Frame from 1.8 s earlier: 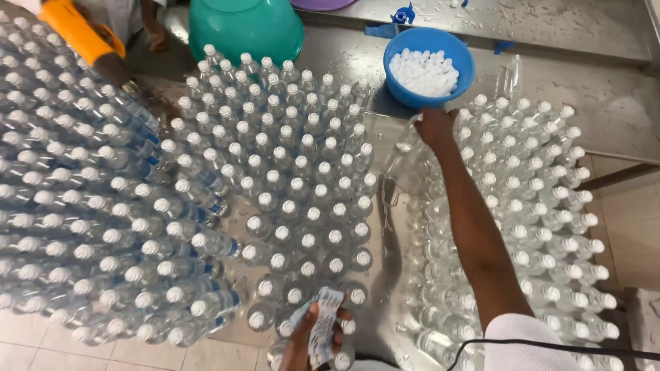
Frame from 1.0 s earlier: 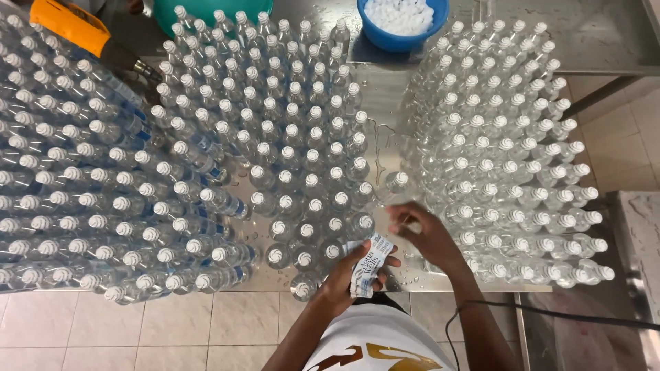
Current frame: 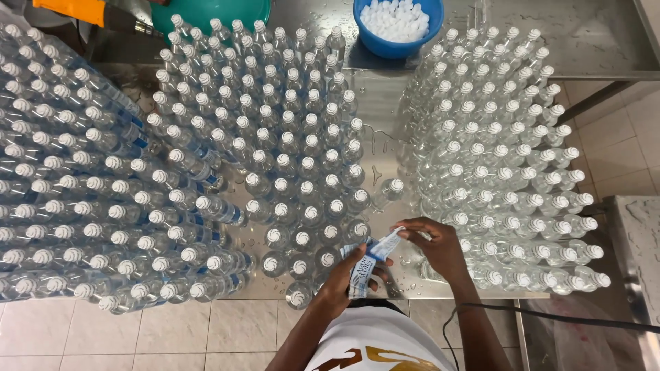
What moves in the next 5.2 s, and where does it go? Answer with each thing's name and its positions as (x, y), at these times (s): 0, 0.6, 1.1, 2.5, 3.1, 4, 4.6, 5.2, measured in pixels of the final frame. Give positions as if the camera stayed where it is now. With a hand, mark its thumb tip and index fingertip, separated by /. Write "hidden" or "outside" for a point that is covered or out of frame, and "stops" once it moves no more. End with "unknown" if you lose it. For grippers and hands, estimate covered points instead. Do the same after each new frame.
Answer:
stack of blue and white labels: (361, 272) (356, 260) (354, 261) (333, 257) (326, 254) (343, 255) (360, 276) (361, 286)
clear water bottle with white cap: (389, 192) (389, 192) (389, 191) (381, 144) (344, 71) hidden hidden hidden
clear water bottle with white cap: hidden hidden hidden hidden hidden (382, 135) (390, 199) (392, 201)
blue and white label sleeve: (385, 245) (396, 190) (389, 191) (379, 149) (345, 81) hidden hidden hidden
left hand: (363, 246)/(384, 248) (353, 238)/(375, 239) (351, 239)/(374, 241) (326, 236)/(350, 237) (312, 244)/(338, 239) (335, 235)/(364, 233) (357, 253)/(384, 258) (360, 260)/(383, 263)
right hand: (402, 233)/(398, 225) (409, 182)/(403, 169) (394, 199)/(406, 181) (372, 159)/(383, 146) (351, 90)/(353, 66) (382, 112)/(394, 115) (387, 202)/(397, 187) (392, 253)/(388, 244)

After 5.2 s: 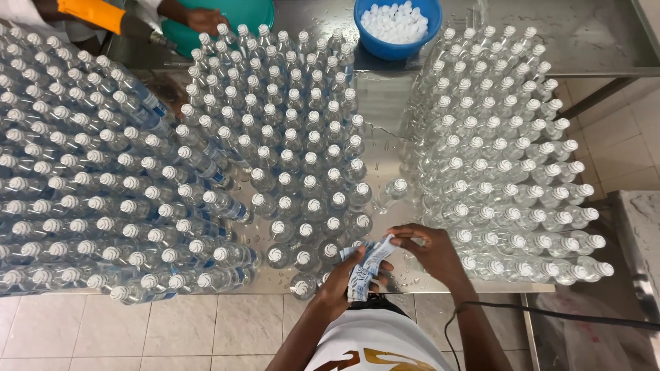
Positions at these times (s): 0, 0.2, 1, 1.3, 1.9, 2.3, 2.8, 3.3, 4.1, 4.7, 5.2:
stack of blue and white labels: (363, 273) (363, 267) (357, 261) (350, 262) (342, 255) (333, 251) (345, 238) (342, 247) (366, 262) (358, 267) (353, 263)
clear water bottle with white cap: (392, 193) (392, 193) (392, 193) (391, 196) (387, 172) (373, 110) (351, 87) hidden hidden hidden hidden
clear water bottle with white cap: hidden hidden hidden hidden hidden hidden hidden (415, 100) (398, 187) stops
blue and white label sleeve: (378, 253) (399, 214) (395, 187) (390, 198) (385, 176) (371, 116) hidden hidden hidden hidden hidden
blue and white label sleeve: hidden hidden hidden hidden hidden hidden hidden hidden hidden (390, 221) (406, 180)
left hand: (362, 247)/(385, 251) (362, 245)/(385, 249) (354, 239)/(377, 243) (345, 240)/(370, 244) (337, 232)/(361, 238) (322, 229)/(350, 229) (333, 218)/(356, 219) (332, 226)/(357, 222) (366, 239)/(391, 245) (354, 244)/(380, 248) (348, 240)/(374, 243)
right hand: (394, 242)/(389, 233) (414, 198)/(408, 190) (390, 200)/(412, 174) (383, 209)/(398, 188) (376, 188)/(388, 169) (365, 129)/(381, 110) (387, 89)/(386, 79) (418, 77)/(427, 79) (386, 219)/(382, 200) (409, 210)/(403, 202) (421, 183)/(421, 170)

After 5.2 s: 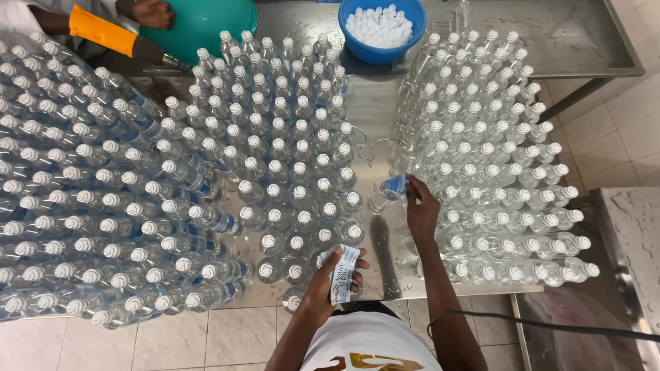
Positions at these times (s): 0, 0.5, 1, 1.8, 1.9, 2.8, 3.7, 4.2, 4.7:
stack of blue and white labels: (343, 274) (343, 271) (340, 270) (324, 257) (323, 253) (327, 259) (345, 270) (357, 274) (350, 269)
clear water bottle with white cap: (387, 194) (387, 194) (386, 195) (369, 140) (363, 123) hidden hidden hidden hidden
clear water bottle with white cap: hidden hidden hidden hidden hidden (420, 108) (374, 185) stops
blue and white label sleeve: (394, 187) (392, 187) (387, 194) (368, 145) (361, 129) hidden hidden hidden hidden
blue and white label sleeve: hidden hidden hidden hidden hidden hidden hidden (363, 262) (366, 241)
left hand: (338, 251)/(364, 252) (338, 248)/(364, 250) (337, 247)/(361, 249) (315, 234)/(342, 234) (313, 231)/(340, 230) (317, 236)/(345, 233) (339, 246)/(365, 247) (359, 250)/(376, 258) (349, 245)/(368, 241)
right hand: (409, 189)/(409, 175) (405, 182)/(402, 171) (381, 207)/(403, 181) (361, 158)/(373, 145) (360, 145)/(364, 129) (421, 90)/(429, 88) (374, 184)/(374, 171) (371, 249)/(371, 237) (382, 234)/(384, 220)

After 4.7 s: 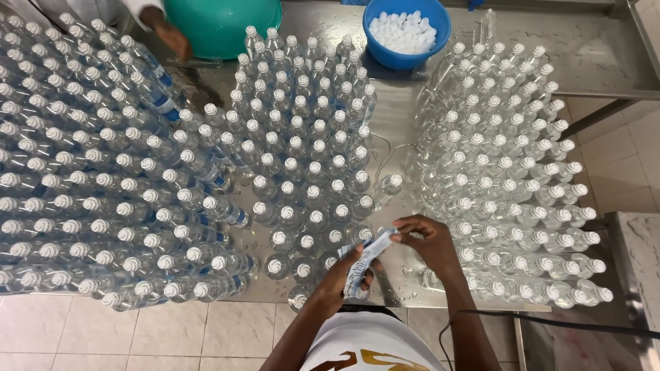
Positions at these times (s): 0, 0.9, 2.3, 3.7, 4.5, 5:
stack of blue and white labels: (358, 271) (354, 260) (332, 262) (368, 277) (359, 272) (357, 273)
clear water bottle with white cap: (388, 188) (388, 188) (374, 129) (377, 125) stops
blue and white label sleeve: (378, 244) (392, 183) (372, 137) stops
blue and white label sleeve: hidden hidden hidden (380, 263) (404, 212) (401, 212)
left hand: (359, 247)/(378, 245) (351, 240)/(372, 243) (327, 241)/(350, 241) (371, 254)/(391, 260) (359, 249)/(381, 254) (357, 250)/(379, 255)
right hand: (393, 239)/(395, 225) (402, 194)/(405, 179) (366, 154)/(375, 131) (386, 255)/(385, 245) (419, 218)/(417, 205) (395, 226)/(418, 204)

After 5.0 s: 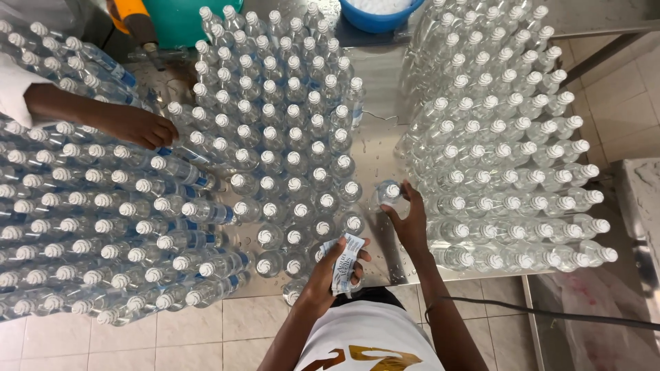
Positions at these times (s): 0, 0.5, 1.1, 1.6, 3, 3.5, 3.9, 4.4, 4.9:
stack of blue and white labels: (345, 263) (339, 267) (353, 305) (399, 323) (387, 342) (377, 338) (362, 338) (346, 341) (355, 334)
clear water bottle with white cap: (386, 196) (379, 182) (368, 117) stops
clear water bottle with white cap: hidden hidden hidden (412, 264) (408, 271) (408, 268) (398, 252) (364, 157) (364, 157)
blue and white label sleeve: (388, 193) (376, 185) (368, 125) stops
blue and white label sleeve: hidden hidden hidden hidden (413, 273) (409, 267) (396, 254) (363, 164) (363, 164)
left hand: (342, 240)/(367, 241) (335, 245)/(361, 245) (354, 282)/(379, 284) (398, 300)/(422, 299) (381, 322)/(400, 310) (371, 318)/(391, 307) (355, 316)/(377, 306) (339, 318)/(364, 311) (353, 312)/(378, 309)
right hand: (384, 207)/(407, 181) (366, 195)/(378, 186) (445, 247)/(455, 237) (410, 265)/(419, 249) (420, 256)/(416, 247) (401, 274)/(421, 235) (389, 257)/(403, 232) (379, 194)/(388, 176) (400, 272)/(405, 254)

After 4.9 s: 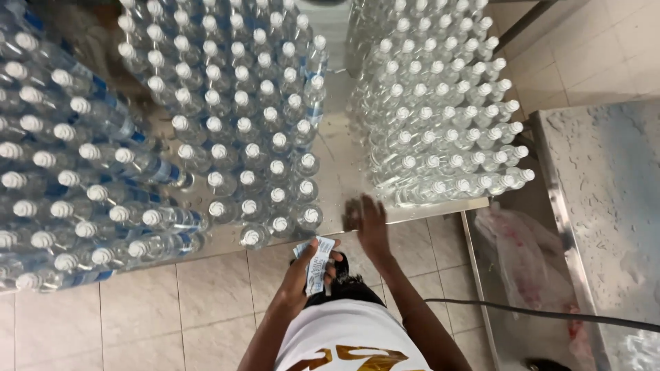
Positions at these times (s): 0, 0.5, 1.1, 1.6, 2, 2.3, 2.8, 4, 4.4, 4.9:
stack of blue and white labels: (318, 265) (325, 268) (362, 260) (362, 246) (359, 242) (350, 243) (334, 251) (355, 246) (358, 255) (350, 245)
clear water bottle with white cap: hidden (391, 179) (369, 199) (369, 199) (369, 199) (369, 199) (362, 197) (328, 128) stops
blue and white label sleeve: hidden hidden (376, 247) (394, 216) (380, 196) (376, 195) (363, 198) (328, 136) stops
blue and white label sleeve: hidden hidden hidden hidden hidden hidden hidden hidden (363, 238) (364, 190)
left hand: (314, 242)/(338, 241) (322, 245)/(348, 245) (365, 235)/(382, 238) (357, 226)/(373, 224) (352, 223)/(368, 220) (344, 227)/(359, 222) (324, 235)/(340, 228) (351, 225)/(371, 225) (355, 231)/(376, 234) (344, 225)/(362, 221)
right hand: (357, 214)/(362, 196) (391, 166)/(401, 168) (375, 240)/(375, 223) (389, 196)/(381, 187) (383, 183)/(375, 174) (377, 207)/(380, 176) (356, 206)/(364, 187) (363, 191)/(373, 175) (371, 227)/(369, 214) (372, 176)/(368, 171)

